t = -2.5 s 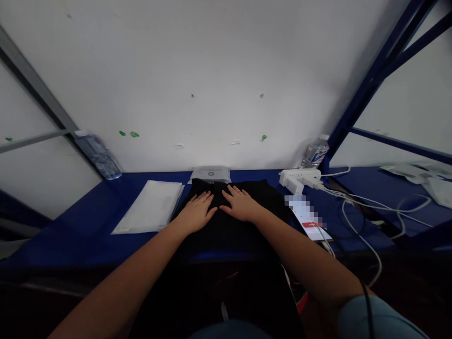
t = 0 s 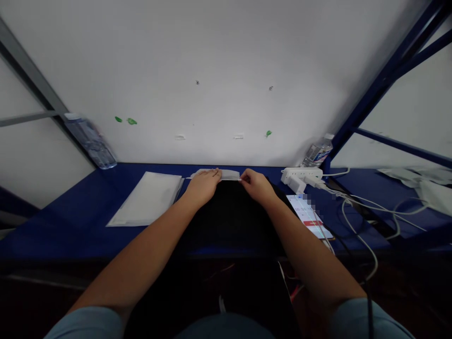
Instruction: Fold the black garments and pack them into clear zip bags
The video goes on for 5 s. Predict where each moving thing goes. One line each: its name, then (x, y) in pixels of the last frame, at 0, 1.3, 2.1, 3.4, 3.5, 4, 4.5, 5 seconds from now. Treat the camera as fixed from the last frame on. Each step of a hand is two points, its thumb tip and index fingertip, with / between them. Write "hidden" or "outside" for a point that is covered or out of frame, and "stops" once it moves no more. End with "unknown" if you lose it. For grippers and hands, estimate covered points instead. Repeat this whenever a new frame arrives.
clear zip bag: (220, 175) (226, 174) (230, 173) (227, 177) (230, 179) (228, 180) (218, 174) (220, 172)
left hand: (219, 180)/(222, 172) (221, 179)/(225, 175) (209, 175)/(213, 173) (234, 194)/(240, 189) (230, 195)/(238, 184) (208, 185)/(221, 174) (197, 175)/(208, 165) (207, 190)/(223, 177)
right hand: (241, 182)/(241, 182) (242, 182)/(242, 182) (257, 175)/(256, 177) unknown

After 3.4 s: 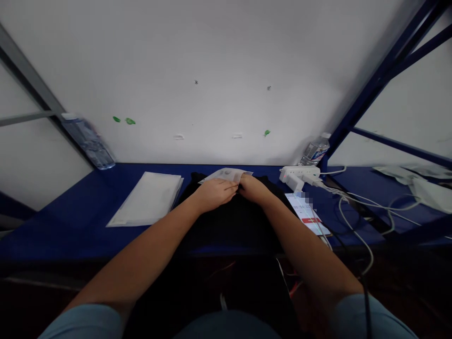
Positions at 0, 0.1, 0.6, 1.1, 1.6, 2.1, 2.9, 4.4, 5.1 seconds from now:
clear zip bag: (226, 176) (229, 178) (228, 179) (217, 173) (219, 171) stops
left hand: (234, 193)/(239, 188) (229, 194)/(237, 183) (207, 185)/(220, 173) (197, 175)/(207, 165) (206, 189)/(223, 176) (207, 179)/(215, 176) (199, 191)/(210, 181) (187, 200)/(196, 184) (200, 202)/(209, 190)

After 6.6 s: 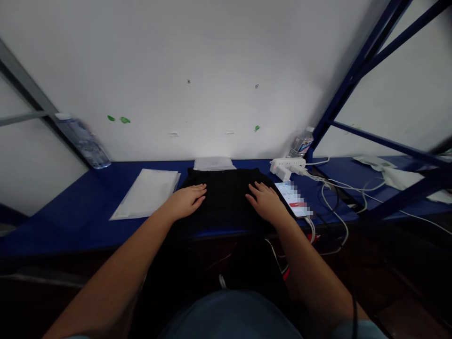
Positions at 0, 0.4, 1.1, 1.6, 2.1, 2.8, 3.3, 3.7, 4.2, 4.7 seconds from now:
left hand: (204, 197)/(208, 191) (206, 179)/(207, 175) (199, 174)/(199, 177) (198, 171)/(196, 172) (192, 202)/(193, 204) (217, 184)/(216, 180) (216, 195)/(216, 184) (216, 195)/(216, 184) (215, 192)/(216, 185) (211, 189)/(215, 185)
right hand: (248, 195)/(248, 186) (247, 175)/(243, 166) (248, 169)/(244, 168) (234, 176)/(233, 172) (246, 197)/(241, 196) (230, 190)/(233, 176) (230, 193)/(233, 180) (230, 193)/(233, 180) (231, 190)/(233, 180) (235, 187)/(233, 181)

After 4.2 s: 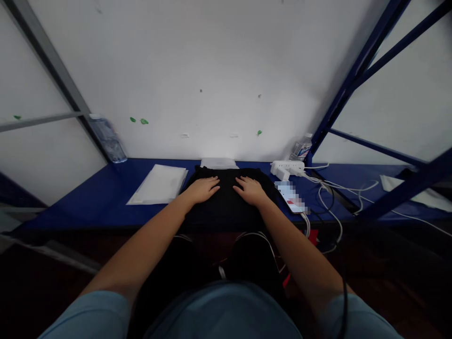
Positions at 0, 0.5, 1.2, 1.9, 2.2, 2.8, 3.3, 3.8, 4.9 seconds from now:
left hand: (219, 188)/(220, 182) (215, 185)/(219, 182) (215, 185)/(219, 182) (219, 189)/(220, 181) (218, 192)/(219, 183) (210, 232)/(222, 206) (198, 207)/(206, 202) (198, 174)/(201, 173) (196, 193)/(208, 182)

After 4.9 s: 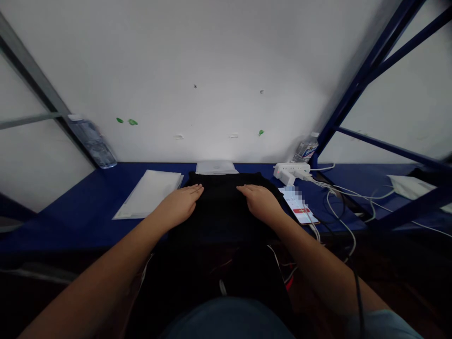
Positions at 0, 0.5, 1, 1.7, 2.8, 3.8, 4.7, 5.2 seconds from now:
left hand: (193, 203)/(205, 190) (214, 201)/(217, 190) (210, 200)/(216, 190) (208, 196)/(214, 192) (200, 191)/(209, 185) (209, 201)/(211, 191) (175, 192)/(172, 194) (167, 195)/(166, 199)
right hand: (250, 198)/(236, 189) (263, 209)/(247, 197) (278, 202)/(279, 190) (255, 188)/(248, 178) (243, 197)/(256, 184) (236, 192)/(233, 170) (215, 210)/(214, 193) (227, 216)/(217, 192)

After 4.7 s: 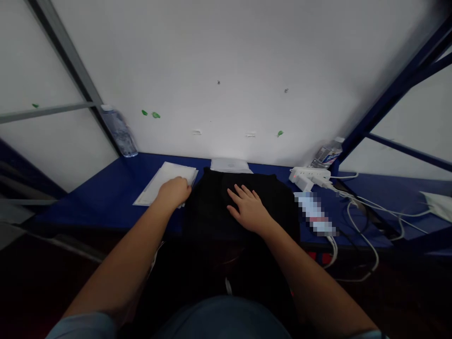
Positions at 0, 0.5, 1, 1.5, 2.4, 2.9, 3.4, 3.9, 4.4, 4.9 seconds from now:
black garment: (240, 206) (240, 206) (240, 206) (240, 206) (240, 206) (249, 206) stops
clear zip bag: (167, 184) (169, 182) (206, 179) (203, 180) (217, 182) (212, 181) stops
left hand: (189, 185)/(186, 187) (182, 187)/(180, 191) (218, 187)/(214, 195) (209, 196)/(215, 193) (227, 196)/(232, 188) (228, 186)/(233, 180) (226, 186)/(229, 180) (232, 182)/(232, 182) (231, 177)/(233, 174) (234, 178)/(236, 172)
right hand: (228, 207)/(228, 190) (239, 213)/(231, 189) (243, 211)/(232, 192) (239, 208)/(229, 190) (256, 202)/(252, 188) (237, 195)/(238, 177) (234, 194)/(234, 192) (249, 172)/(249, 171) (243, 182)/(234, 176) (241, 181)/(233, 180)

